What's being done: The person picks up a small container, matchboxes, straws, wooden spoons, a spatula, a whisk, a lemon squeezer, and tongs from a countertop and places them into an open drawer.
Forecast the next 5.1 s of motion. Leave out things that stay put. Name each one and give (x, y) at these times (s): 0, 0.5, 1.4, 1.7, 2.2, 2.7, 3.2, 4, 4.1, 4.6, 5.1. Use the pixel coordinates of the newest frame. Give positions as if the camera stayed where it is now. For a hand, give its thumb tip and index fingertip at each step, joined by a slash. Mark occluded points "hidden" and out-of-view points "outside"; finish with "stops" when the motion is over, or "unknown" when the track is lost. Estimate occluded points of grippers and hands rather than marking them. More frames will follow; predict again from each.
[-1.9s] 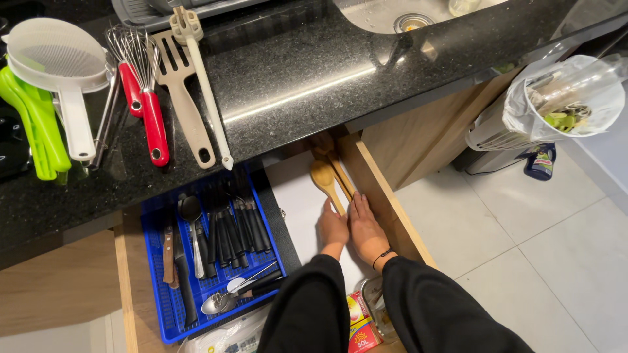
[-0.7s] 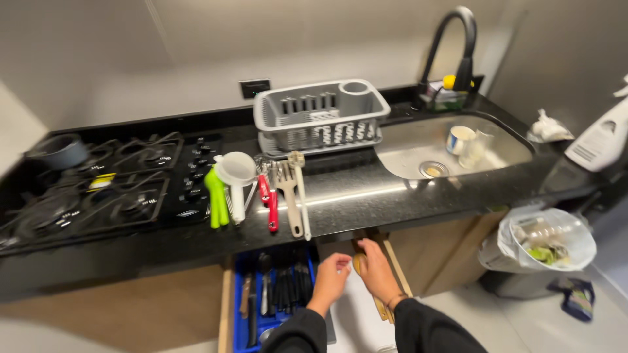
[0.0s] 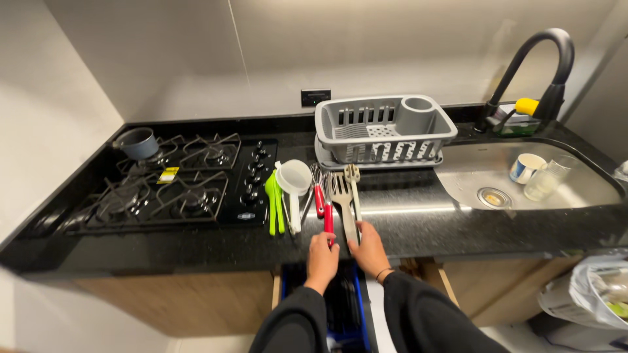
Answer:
beige slotted spatula: (345, 208) (344, 200) (371, 199) (399, 232) (423, 328) (397, 306) (380, 300) (379, 308) stops
left hand: (336, 245)/(334, 237) (333, 237)/(331, 217) (334, 240)/(333, 218) (339, 245)/(332, 224) (355, 334)/(348, 319) outside/(355, 351) outside/(354, 350) outside outside (333, 294)/(326, 279) (335, 249)/(330, 240)
right hand: (349, 240)/(356, 222) (347, 227)/(351, 209) (382, 232)/(381, 207) (421, 282)/(419, 251) outside/(451, 351) (405, 340)/(411, 320) (386, 327)/(388, 307) (389, 312)/(392, 293) (391, 303)/(393, 287) (369, 246)/(373, 238) (365, 233)/(367, 223)

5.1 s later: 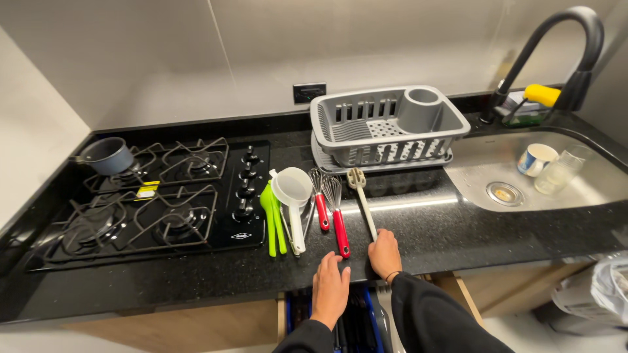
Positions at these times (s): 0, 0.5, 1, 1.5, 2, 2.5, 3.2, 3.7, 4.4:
long cream plastic stirrer: (366, 209) (421, 248) (449, 329) (431, 315) (420, 313) (422, 316) hidden hidden (444, 314)
large red-handled whisk: (338, 216) (338, 216) (338, 216) (338, 216) (338, 216) (338, 216) (338, 216) (347, 210) (433, 280)
small red-handled whisk: (320, 199) (320, 199) (320, 199) (320, 199) (320, 199) (320, 199) (320, 199) (323, 194) (337, 209)
left hand: (347, 269)/(340, 258) (359, 286)/(341, 263) (366, 299)/(356, 271) outside/(396, 346) outside outside (328, 240)/(325, 238) (334, 218)/(324, 217) (350, 234)/(344, 248)
right hand: (377, 244)/(377, 231) (442, 293)/(443, 287) outside (438, 344)/(439, 341) (428, 342)/(429, 327) (434, 348)/(436, 332) (360, 236)/(372, 225) (349, 235)/(357, 226) (443, 313)/(447, 304)

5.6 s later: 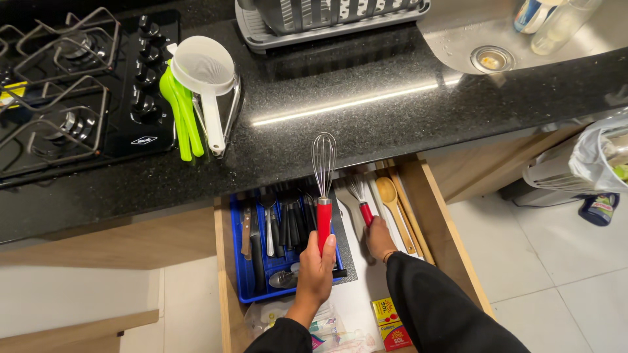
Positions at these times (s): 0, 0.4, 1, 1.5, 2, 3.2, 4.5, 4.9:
small red-handled whisk: (324, 201) (344, 208) (385, 222) (381, 210) (379, 224) stops
white plastic strainer: (206, 82) (206, 82) (206, 82) (206, 82) (206, 82) (206, 79) (356, 116) (381, 220)
green lemon squeezer: (182, 110) (182, 110) (182, 110) (182, 110) (182, 110) (182, 102) (193, 106) (199, 121)
left hand: (331, 237)/(332, 253) (350, 243)/(353, 250) (380, 263)/(364, 245) (383, 259)/(364, 242) (371, 227)/(377, 225) (200, 140)/(180, 139) (243, 144)/(223, 127) (274, 207)/(262, 193)
right hand: (366, 225)/(370, 222) (370, 215)/(367, 214) (378, 229)/(387, 230) (380, 228)/(385, 206) (382, 224)/(383, 224) (205, 122)/(225, 124) (365, 172)/(377, 159) (414, 275)/(413, 254)

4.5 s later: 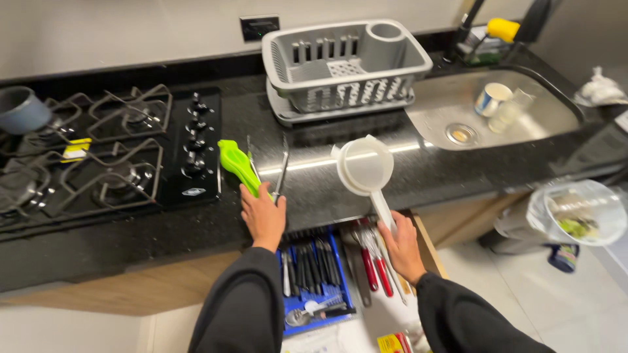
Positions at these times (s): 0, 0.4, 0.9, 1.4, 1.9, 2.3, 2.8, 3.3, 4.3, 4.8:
white plastic strainer: (370, 181) (390, 263) (393, 262) (364, 240) (362, 244) hidden hidden hidden (366, 248) (366, 248)
green lemon squeezer: (240, 168) (243, 179) (243, 179) (243, 179) (243, 179) (243, 179) (238, 176) (240, 191) (375, 317) (392, 320)
metal tongs: (269, 172) (269, 172) (269, 172) (269, 172) (269, 172) (269, 172) (271, 169) (284, 176) (374, 218) (396, 237)
left hand: (282, 199)/(268, 186) (310, 250)/(301, 239) (344, 317)/(335, 303) (336, 311)/(332, 300) (322, 292)/(320, 286) (263, 244)/(261, 245) (261, 189)/(238, 191) (257, 208)/(254, 211) (367, 346)/(357, 331) (380, 345)/(375, 324)
right hand: (379, 224)/(386, 214) (418, 308)/(416, 291) (405, 301)/(412, 287) (366, 267)/(376, 259) (365, 264)/(372, 255) (331, 247)/(330, 244) (265, 200)/(273, 192) (284, 202)/(298, 198) (399, 264)/(418, 268) (422, 279)/(439, 282)

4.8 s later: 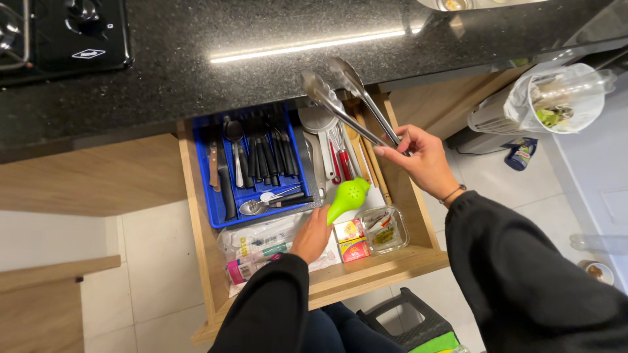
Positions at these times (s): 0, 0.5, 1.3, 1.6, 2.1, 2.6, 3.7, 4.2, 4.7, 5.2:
green lemon squeezer: (345, 201) (340, 207) (322, 178) (344, 153) (353, 206) (350, 212) (346, 211) (347, 209) (346, 211) (338, 212)
metal tongs: (355, 108) (281, 148) (277, 176) stops
left hand: (332, 224)/(329, 206) (347, 235)/(340, 236) (337, 210)/(322, 193) (399, 205)/(358, 167) (336, 232)/(328, 204) (334, 232)/(329, 206) (338, 233)/(330, 234) (340, 234)/(338, 241) (338, 234)/(336, 241) (324, 233)/(304, 221)
right hand: (378, 151)/(397, 153) (321, 172)/(338, 160) (315, 139)/(321, 125) (342, 174)/(343, 153) (358, 214)/(341, 200) (353, 217)/(341, 208) (361, 207)/(349, 200) (363, 208)/(351, 196) (359, 210)/(348, 198) (349, 215)/(337, 204)

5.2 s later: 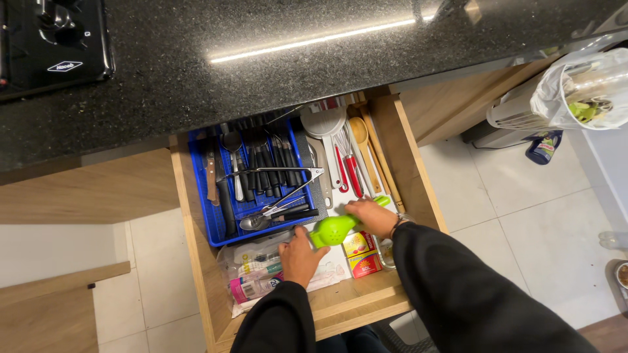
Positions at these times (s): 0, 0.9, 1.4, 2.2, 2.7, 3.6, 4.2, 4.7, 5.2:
metal tongs: (278, 186) (278, 186) (273, 181) (296, 164) (275, 173) (275, 170) (329, 173) (324, 173) (304, 177)
left hand: (330, 250)/(307, 235) (306, 234)/(303, 232) (270, 208)/(262, 200) (277, 191)/(275, 187) (202, 158)/(245, 142) (171, 128)/(238, 138) (268, 124)/(320, 145) (269, 130)/(317, 148) (282, 203)/(266, 158)
right hand: (357, 227)/(343, 215) (350, 214)/(345, 205) (311, 186)/(296, 174) (308, 204)/(324, 159) (285, 227)/(296, 196) (317, 232)/(319, 209) (329, 221)/(334, 193) (320, 212)/(327, 190) (327, 225)/(321, 193)

